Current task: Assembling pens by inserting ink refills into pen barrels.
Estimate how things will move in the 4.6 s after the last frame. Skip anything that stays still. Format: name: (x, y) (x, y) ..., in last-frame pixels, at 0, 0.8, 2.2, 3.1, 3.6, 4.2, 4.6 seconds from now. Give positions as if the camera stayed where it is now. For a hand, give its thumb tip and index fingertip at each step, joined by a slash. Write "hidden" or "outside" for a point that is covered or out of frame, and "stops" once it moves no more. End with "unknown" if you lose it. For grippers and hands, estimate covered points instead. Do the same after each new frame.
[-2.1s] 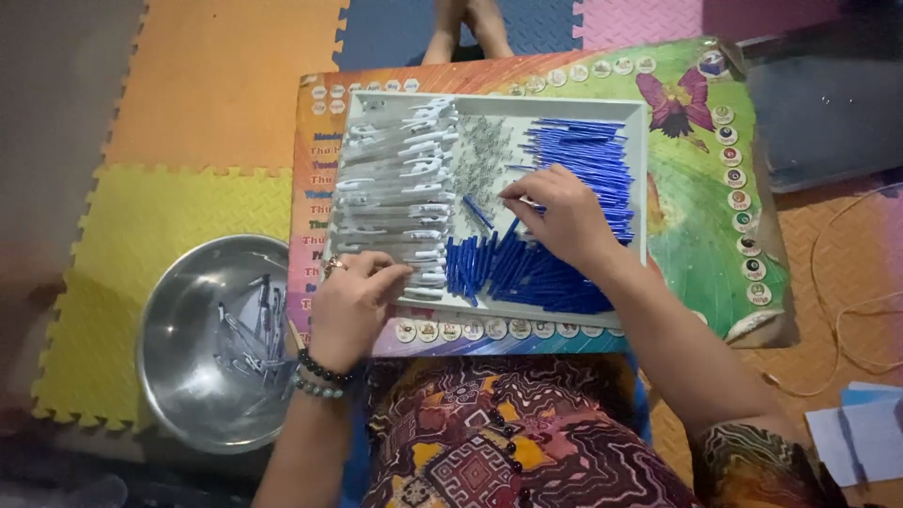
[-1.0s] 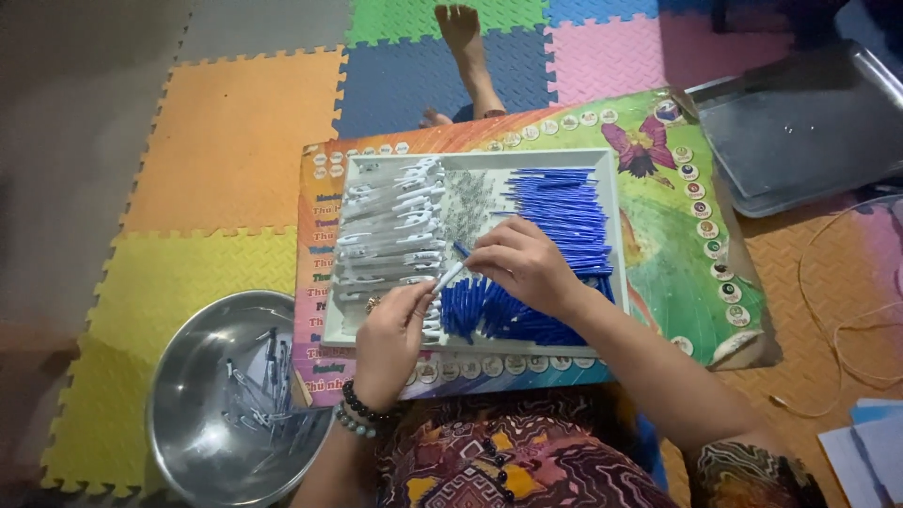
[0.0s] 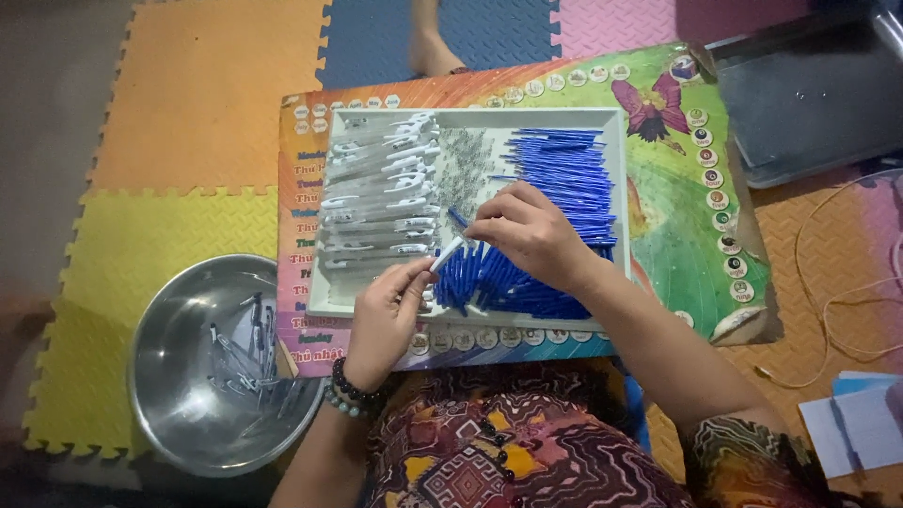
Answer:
clear pen barrel with white clip: (432, 267) (440, 270) (437, 275) (439, 274) (442, 271) (458, 264) (432, 273)
thin blue ink refill: hidden hidden hidden (502, 236) (504, 234) (475, 229) hidden
left hand: (426, 272)/(437, 260) (429, 277)/(443, 261) (436, 289)/(440, 262) (439, 284)/(443, 256) (439, 286)/(442, 259) (461, 280)/(466, 252) (434, 279)/(431, 243)
right hand: (473, 228)/(469, 230) (507, 218)/(497, 202) (554, 211)/(566, 208) (531, 227)/(525, 224) (533, 224)/(526, 222) (490, 200)/(473, 211) (490, 203)/(492, 202)

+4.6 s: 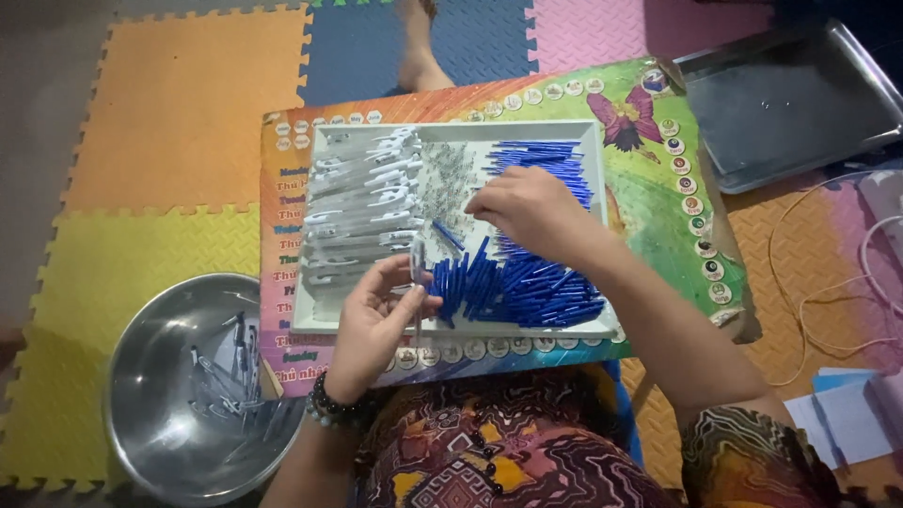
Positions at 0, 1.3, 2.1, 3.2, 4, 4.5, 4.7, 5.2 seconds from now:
clear pen barrel with white clip: (418, 285) (424, 278) (429, 288) (433, 294) (435, 295) (435, 296) (444, 301) (445, 293)
blue pen plunger: (447, 234) (463, 239) (474, 248) (471, 256) (473, 260) (471, 261) (461, 262) (455, 239)
left hand: (420, 292)/(416, 256) (426, 293)/(433, 256) (426, 299)/(439, 279) (433, 302)/(445, 283) (436, 306)/(447, 286) (434, 307)/(444, 286) (448, 312)/(455, 282) (453, 302)/(457, 269)
right hand: (472, 214)/(474, 214) (487, 235)/(478, 231) (478, 247)/(483, 236) (482, 248)/(478, 246) (481, 247)/(487, 251) (482, 250)/(477, 250) (470, 257)/(461, 244) (459, 217)/(443, 209)

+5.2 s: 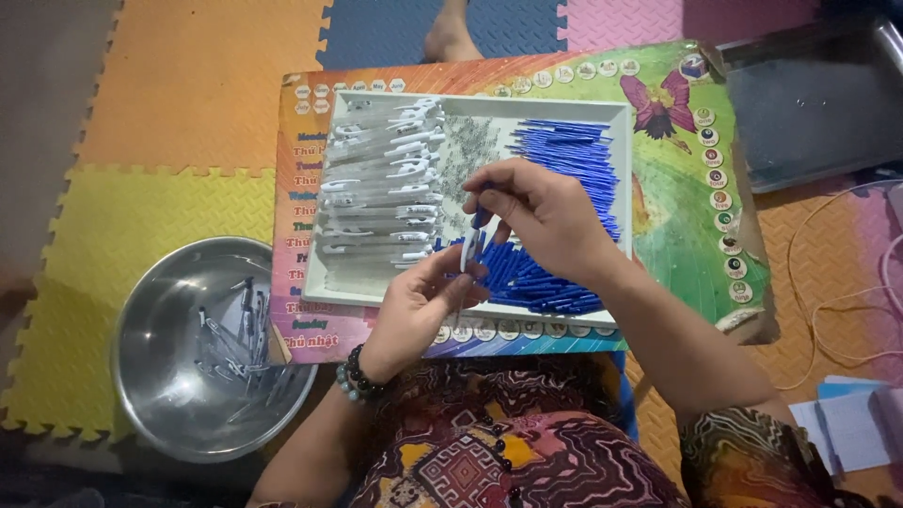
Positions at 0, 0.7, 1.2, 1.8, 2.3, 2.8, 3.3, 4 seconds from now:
clear pen barrel with white clip: (464, 271) (473, 273) (469, 261) (470, 249) (468, 249) (466, 263) stops
blue pen plunger: (481, 216) (485, 229) (472, 218) (455, 174) (475, 176) (482, 190) (483, 197) (474, 207)
left hand: (472, 281)/(478, 248) (475, 287)/(485, 259) (477, 274)/(481, 240) (474, 246)/(478, 209) (469, 257)/(476, 226) (468, 267)/(476, 239) stops
right hand: (487, 194)/(471, 184) (478, 222)/(487, 199) (459, 211)/(460, 196) (439, 165)/(439, 137) (474, 165)/(460, 141) (480, 170)/(467, 156) (488, 181)/(472, 165) (474, 198)/(470, 181)

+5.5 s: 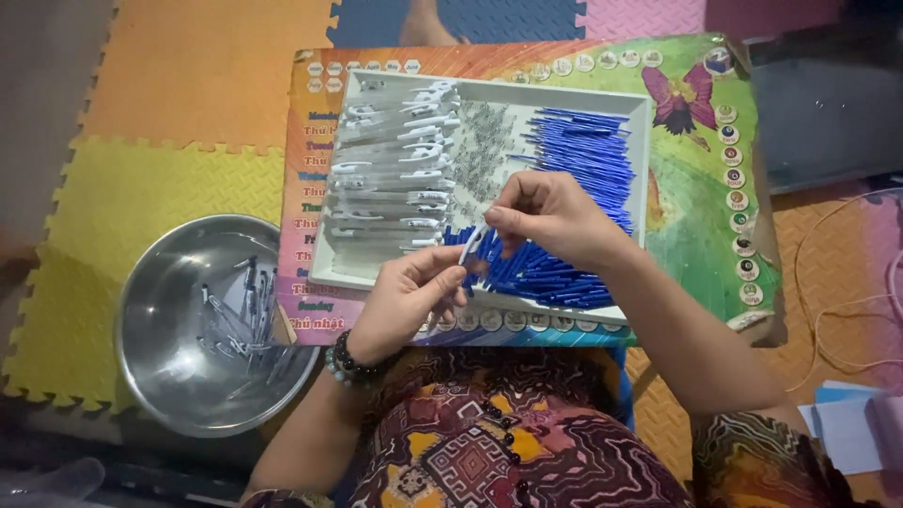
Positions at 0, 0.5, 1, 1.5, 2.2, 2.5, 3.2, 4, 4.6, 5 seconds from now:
clear pen barrel with white clip: hidden hidden hidden hidden hidden (393, 279) (393, 279) (402, 269) (474, 265) (478, 262)
small metal spring: hidden hidden hidden hidden hidden hidden hidden (505, 209) (484, 233) hidden
left hand: (461, 268)/(472, 248) (473, 275)/(478, 249) (470, 271)/(478, 250) (473, 273)/(482, 251) (463, 270)/(470, 248) (324, 267)/(318, 234) (390, 283)/(397, 269) (415, 277)/(425, 266) (470, 273)/(471, 259) (476, 270)/(476, 259)
right hand: (482, 217)/(495, 224) (486, 215)/(508, 230) (484, 215)/(498, 226) (501, 208)/(500, 214) (489, 208)/(497, 220) (495, 185)/(493, 182) (501, 211)/(511, 207) (512, 208)/(505, 202) (488, 236)/(499, 222) (538, 217)/(535, 215)

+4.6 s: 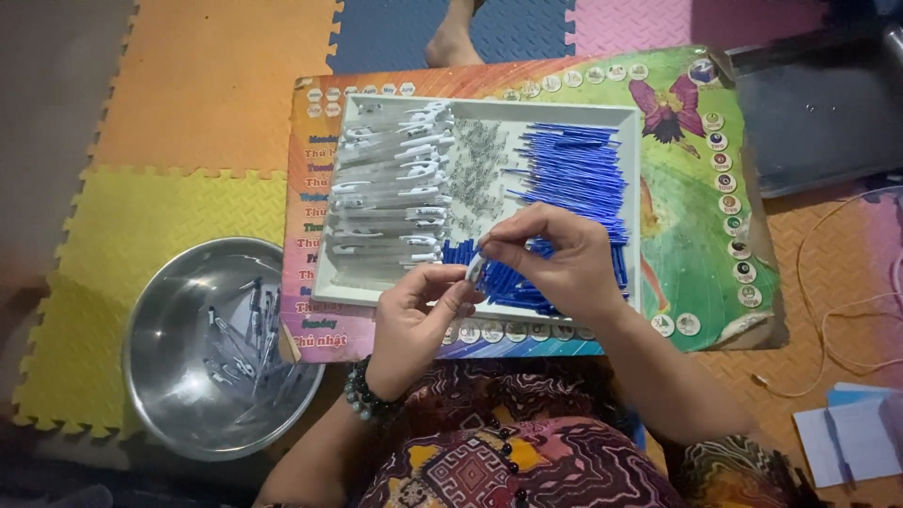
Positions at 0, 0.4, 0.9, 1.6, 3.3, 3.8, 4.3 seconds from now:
blue pen plunger: hidden hidden hidden hidden (526, 241) (527, 238) (568, 213)
right hand: (483, 249)/(492, 235) (532, 229)/(528, 228) (590, 219)/(598, 217) (551, 230)/(551, 227) (539, 248)/(526, 237) (527, 247)/(521, 235) (578, 210)/(582, 205)

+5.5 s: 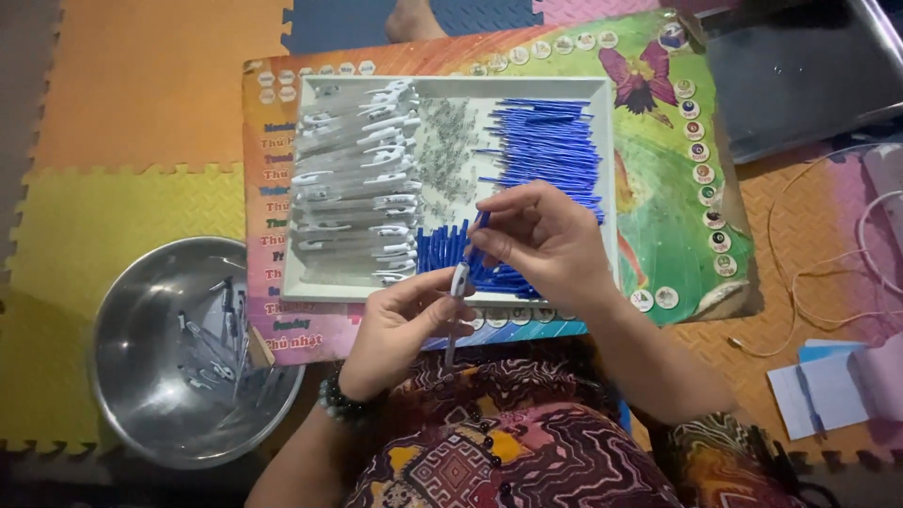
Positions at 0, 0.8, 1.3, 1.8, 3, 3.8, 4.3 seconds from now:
clear pen barrel with white clip: (456, 306) (448, 304) (445, 315) (444, 319) (353, 312) hidden hidden
left hand: (459, 301)/(465, 270) (454, 295)/(460, 268) (454, 291)/(459, 269) (452, 289)/(460, 271) (363, 322)/(366, 280) (363, 296)/(371, 281) (385, 284)/(387, 268)
right hand: (477, 240)/(483, 207) (470, 240)/(466, 233) (466, 254)/(467, 258) (460, 254)/(462, 257) (492, 196)/(488, 192) (459, 209)/(470, 212) (467, 200)/(466, 200)

